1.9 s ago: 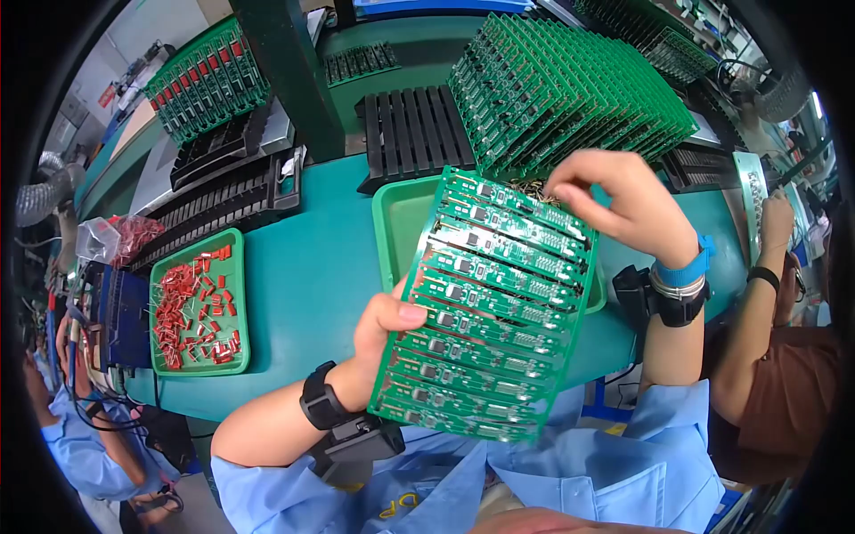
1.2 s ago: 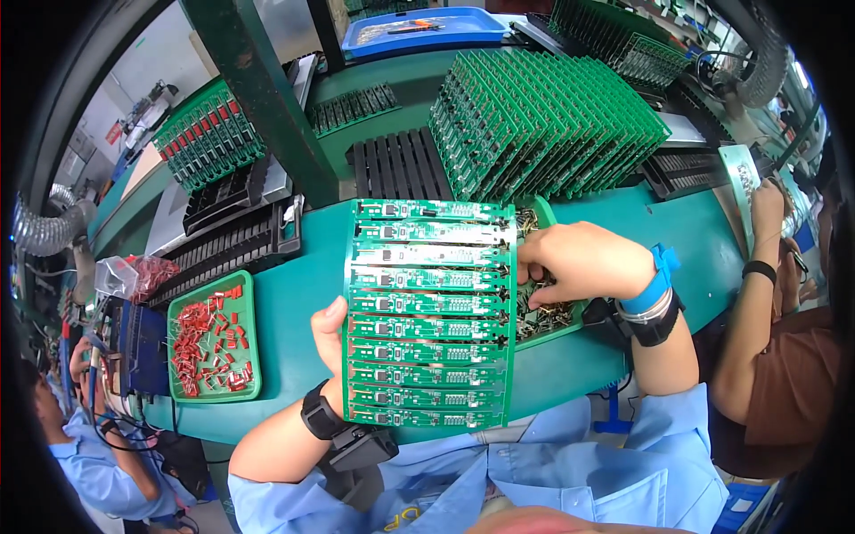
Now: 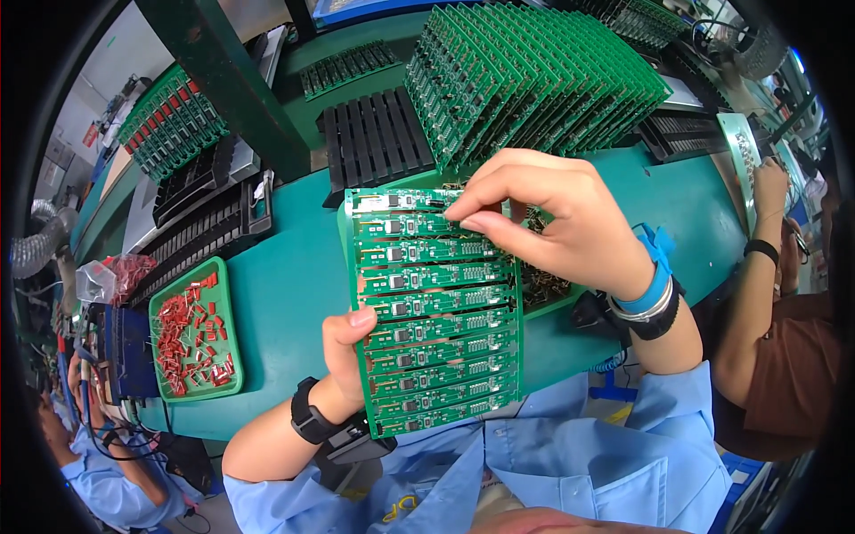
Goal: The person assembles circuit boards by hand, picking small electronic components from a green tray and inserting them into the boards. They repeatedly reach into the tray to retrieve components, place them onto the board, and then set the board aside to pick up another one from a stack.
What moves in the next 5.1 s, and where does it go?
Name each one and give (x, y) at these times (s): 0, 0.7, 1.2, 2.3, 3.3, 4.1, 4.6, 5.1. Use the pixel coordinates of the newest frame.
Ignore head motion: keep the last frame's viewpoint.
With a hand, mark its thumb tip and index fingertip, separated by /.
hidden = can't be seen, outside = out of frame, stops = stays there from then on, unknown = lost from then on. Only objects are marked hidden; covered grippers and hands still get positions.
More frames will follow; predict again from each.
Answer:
green circuit board panel: (436, 311) (440, 314) hidden (411, 290) (414, 290) (437, 308) stops
left hand: (357, 312)/(415, 266) (372, 324)/(421, 262) unknown
right hand: (469, 221)/(455, 207) (461, 228)/(455, 212) (455, 231)/(455, 220) (502, 208)/(476, 180) (503, 190)/(486, 179) (465, 245)/(455, 231) stops

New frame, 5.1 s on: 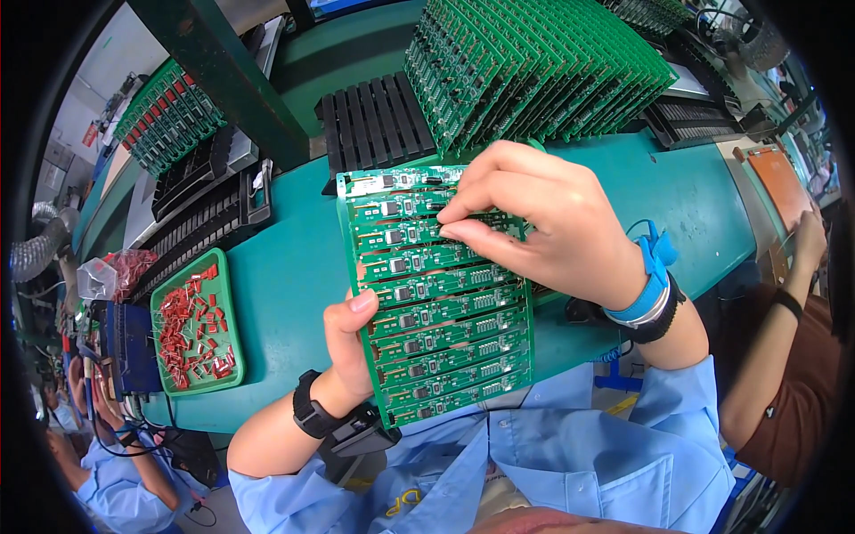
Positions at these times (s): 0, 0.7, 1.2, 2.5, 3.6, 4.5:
green circuit board panel: (440, 295) (407, 275) (408, 246) (440, 277) (438, 275) (384, 231)
left hand: (362, 292)/(415, 241) (314, 281)/(377, 233) (302, 252)/(357, 212) (362, 266)/(408, 228) (357, 265)/(412, 232) (274, 249)/(336, 210)
right hand: (459, 228)/(459, 218) (491, 203)/(490, 184) (506, 234)/(507, 220) (469, 232)/(463, 220) (464, 232)/(461, 221) (505, 217)/(500, 202)

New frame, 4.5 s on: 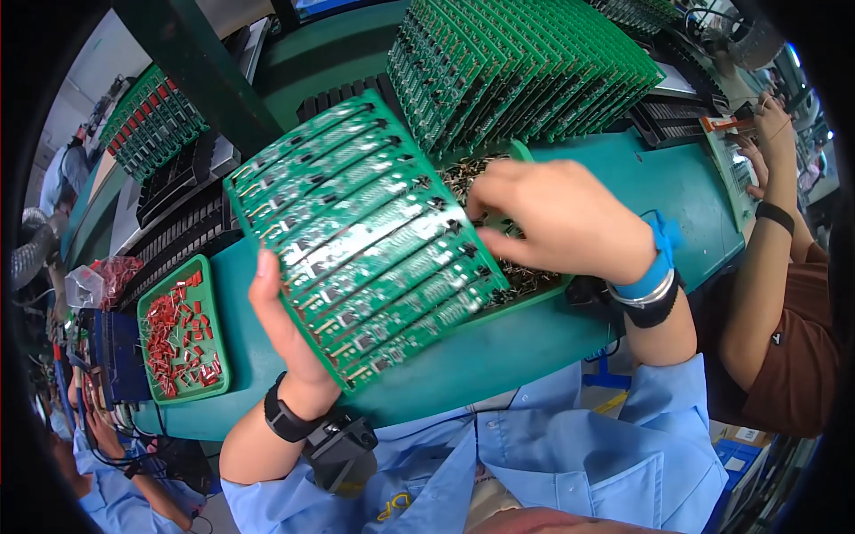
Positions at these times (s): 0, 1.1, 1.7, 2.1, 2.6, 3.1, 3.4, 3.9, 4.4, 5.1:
green circuit board panel: (366, 236) (410, 269) (413, 272) (410, 271) (406, 270) (371, 262) (357, 257) (355, 242) (353, 246) (381, 250)
left hand: (256, 257)/(318, 216) (325, 278)/(356, 221) (329, 278)/(360, 219) unknown
right hand: (489, 219)/(484, 204) (432, 251)/(408, 234) (441, 253)/(430, 244) (436, 255)/(425, 246) (432, 265)/(430, 250) (477, 187)/(487, 165) (486, 251)/(490, 229) (480, 247)/(478, 226) (482, 250)/(475, 224) (498, 194)/(475, 181)

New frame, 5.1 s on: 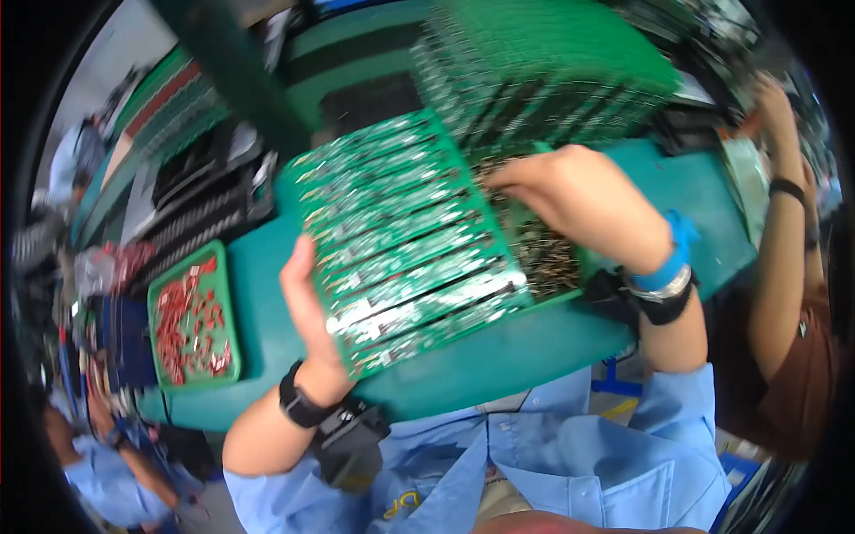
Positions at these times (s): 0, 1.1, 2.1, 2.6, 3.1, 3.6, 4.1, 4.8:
green circuit board panel: (405, 243) (434, 262) (439, 276) (432, 262) (436, 259) (405, 211) (387, 209) (393, 220)
left hand: (294, 240)/(349, 212) (342, 246)/(382, 206) (345, 250)/(386, 211) (345, 242)/(384, 207) (344, 244)/(384, 213) (289, 213)/(345, 179) (295, 225)/(334, 182) (308, 228)/(345, 188)
right hand: (522, 194)/(500, 180) (467, 267)/(446, 253) (464, 267)/(442, 258) (458, 260)/(442, 247) (466, 271)/(454, 257) (514, 256)/(509, 232) (514, 259)/(519, 244) (515, 201)/(497, 186)

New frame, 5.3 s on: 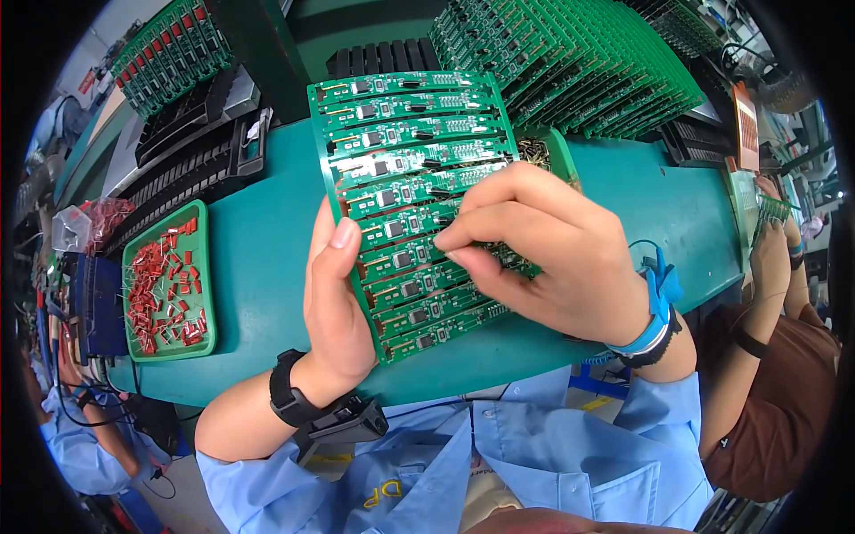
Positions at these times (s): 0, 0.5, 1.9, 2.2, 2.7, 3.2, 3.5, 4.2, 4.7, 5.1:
green circuit board panel: (419, 211) (427, 217) (414, 212) (385, 181) (369, 178) (366, 182) (368, 185) (408, 207) stops
left hand: (333, 220)/(383, 175) (345, 224)/(387, 177) (332, 212)/(376, 173) (277, 204)/(322, 162) (265, 202)/(314, 161) (263, 204)/(313, 162) (265, 204)/(314, 163) (326, 213)/(371, 172) stops
right hand: (472, 255)/(447, 234) (476, 253)/(463, 242) (471, 241)/(460, 229) (519, 223)/(514, 191) (502, 229)/(506, 216) (491, 202)/(488, 184) (505, 184)/(492, 163) (468, 266)/(459, 254) stops

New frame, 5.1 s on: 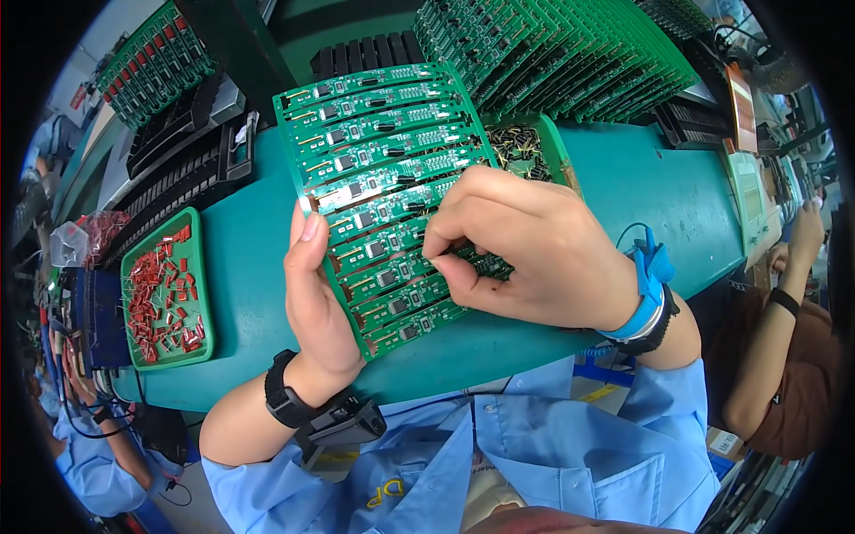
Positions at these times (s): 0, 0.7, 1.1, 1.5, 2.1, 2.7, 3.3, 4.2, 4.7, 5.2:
green circuit board panel: (397, 203) (396, 202) (394, 203) (392, 204) (390, 202) (387, 199) (387, 201) (344, 178) (352, 181) (376, 181)
left hand: (309, 215)/(356, 170) (294, 202)/(361, 168) (293, 202)/(359, 168) (292, 206)/(356, 172) (292, 203)/(354, 166) (287, 199)/(344, 161) (289, 204)/(348, 165) (235, 211)/(292, 162) (247, 205)/(302, 159) (282, 182)/(328, 142)
right hand: (455, 258)/(444, 246) (454, 254)/(442, 242) (451, 245)/(439, 236) (450, 244)/(439, 235) (449, 243)/(437, 234) (438, 244)/(435, 229) unknown

